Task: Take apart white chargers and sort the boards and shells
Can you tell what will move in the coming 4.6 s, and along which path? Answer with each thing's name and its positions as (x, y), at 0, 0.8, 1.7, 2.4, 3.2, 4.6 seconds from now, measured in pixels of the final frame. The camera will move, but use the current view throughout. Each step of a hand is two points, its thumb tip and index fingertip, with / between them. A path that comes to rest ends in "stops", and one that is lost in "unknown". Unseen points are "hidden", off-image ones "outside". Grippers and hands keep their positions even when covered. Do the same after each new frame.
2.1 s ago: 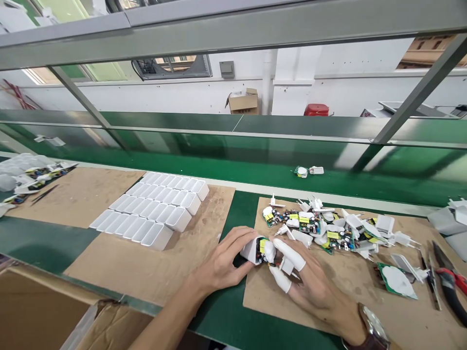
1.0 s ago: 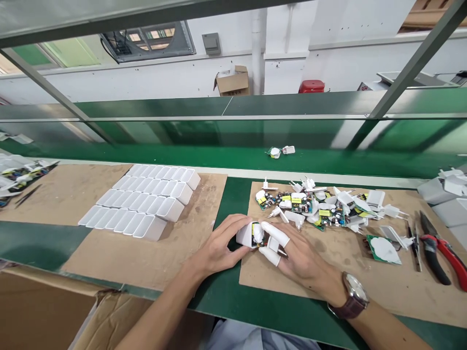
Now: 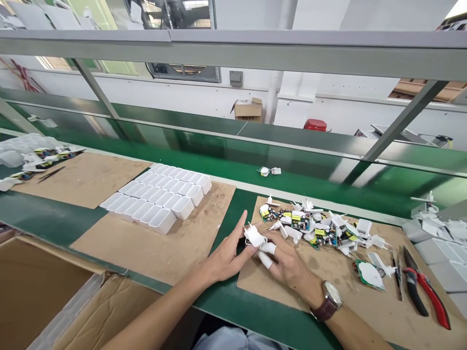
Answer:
circuit board with white plug cap: (254, 236) (254, 246) (253, 247) (253, 246) (252, 246) (260, 232)
left hand: (254, 247)/(246, 211) (246, 244)/(247, 219) (244, 241)/(248, 221) (244, 241)/(249, 222) (244, 241)/(249, 224) (257, 255)/(250, 223)
right hand: (263, 252)/(254, 244) (267, 252)/(258, 241) (265, 251)/(260, 236) (266, 251)/(262, 236) (266, 250)/(263, 237) (258, 241)/(256, 229)

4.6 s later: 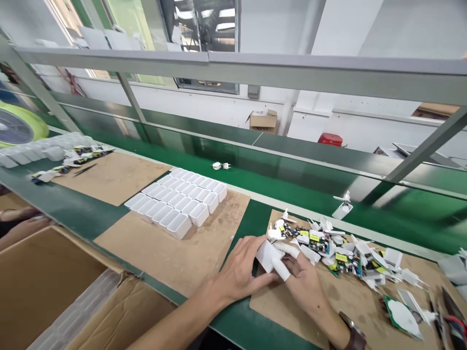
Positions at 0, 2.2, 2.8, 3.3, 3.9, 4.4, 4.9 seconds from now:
white charger shell: (267, 257) (234, 173) stops
circuit board with white plug cap: (274, 247) (236, 164) stops
white charger shell: (199, 214) (199, 214) (208, 208) (219, 222) (242, 243) (236, 234) (239, 234)
circuit board with white plug cap: (218, 166) (223, 157) (260, 248) (253, 268) (250, 260) (260, 246) (269, 250)
left hand: (273, 273)/(269, 238) (217, 148)/(214, 151) (226, 216)/(226, 208) (223, 233)/(220, 234) (240, 260)/(241, 229) (250, 243)/(256, 222) (249, 246)/(247, 220)
right hand: (276, 258)/(273, 244) (255, 264)/(251, 240) (262, 260)/(263, 233) (264, 265)/(257, 249) (266, 262)/(246, 242) (263, 253)/(256, 241) (266, 260)/(266, 242)

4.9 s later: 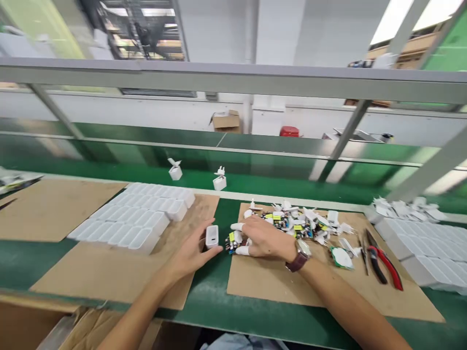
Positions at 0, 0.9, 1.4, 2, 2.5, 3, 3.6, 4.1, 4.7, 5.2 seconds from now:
white charger shell: (212, 236) (220, 242) (218, 241) (218, 248) (213, 244) stops
circuit board with white plug cap: (234, 241) (233, 244) (235, 227) (233, 224) (222, 236) stops
left hand: (219, 244)/(215, 220) (223, 256)/(219, 225) (218, 254)/(219, 224) (226, 262)/(224, 231) (222, 250)/(216, 226) (223, 250)/(219, 228) stops
right hand: (237, 251)/(235, 236) (244, 249)/(234, 242) (244, 235)/(235, 214) (242, 234)/(235, 211) (234, 246)/(225, 222) (234, 247)/(223, 223) (234, 247)/(225, 222) (233, 248)/(223, 225) stops

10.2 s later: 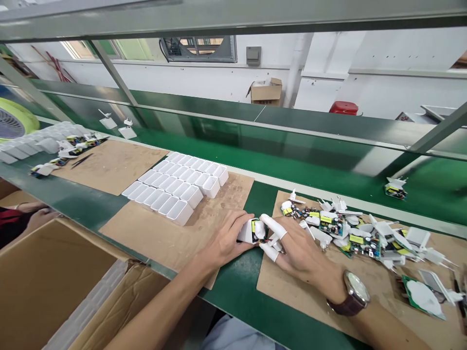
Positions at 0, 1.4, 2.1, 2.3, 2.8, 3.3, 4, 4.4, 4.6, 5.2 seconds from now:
white charger shell: (247, 231) (241, 237) (242, 236) (242, 237) (242, 237) (245, 236) (245, 237) (243, 243) (243, 242) (249, 236)
circuit board with white plug cap: (258, 229) (236, 228) (236, 235) (235, 235) (235, 235) (236, 235) (236, 238) (233, 244) (234, 243) (250, 217)
left hand: (256, 239)/(256, 217) (241, 247)/(215, 209) (228, 231)/(226, 213) (228, 231)/(228, 214) (229, 233)/(227, 216) (229, 232)/(227, 216) (228, 235)/(226, 218) (224, 240)/(227, 225) (225, 239)/(227, 224) (252, 254)/(241, 219)
right hand: (269, 242)/(261, 216) (258, 244)/(242, 237) (253, 245)/(244, 235) (254, 245)/(246, 232) (254, 246)/(245, 238) (254, 245)/(248, 233) (256, 246)/(248, 235) (258, 252)/(244, 245) (257, 252)/(243, 243) (257, 230)/(252, 228)

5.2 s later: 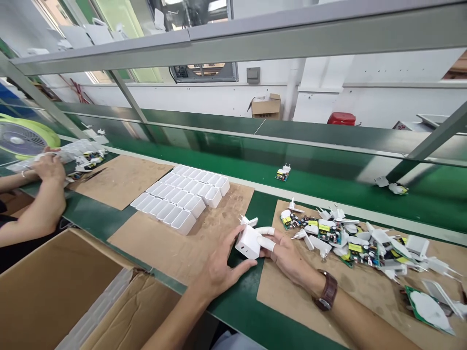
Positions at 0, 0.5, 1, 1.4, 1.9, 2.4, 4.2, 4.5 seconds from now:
white charger shell: (249, 244) (247, 241) (242, 183) (240, 157) (242, 158) (214, 162) stops
circuit board with white plug cap: (250, 226) (251, 227) (244, 173) (241, 148) (242, 148) (216, 153) stops
white charger shell: (213, 197) (213, 197) (213, 197) (213, 197) (213, 197) (217, 196) hidden (251, 239)
left hand: (252, 262)/(241, 227) (245, 252)/(243, 226) unknown
right hand: (257, 238)/(252, 237) (248, 251)/(253, 242) (258, 240)/(257, 243) (248, 250)/(248, 245) (250, 251)/(249, 249) (252, 253)/(252, 254) unknown

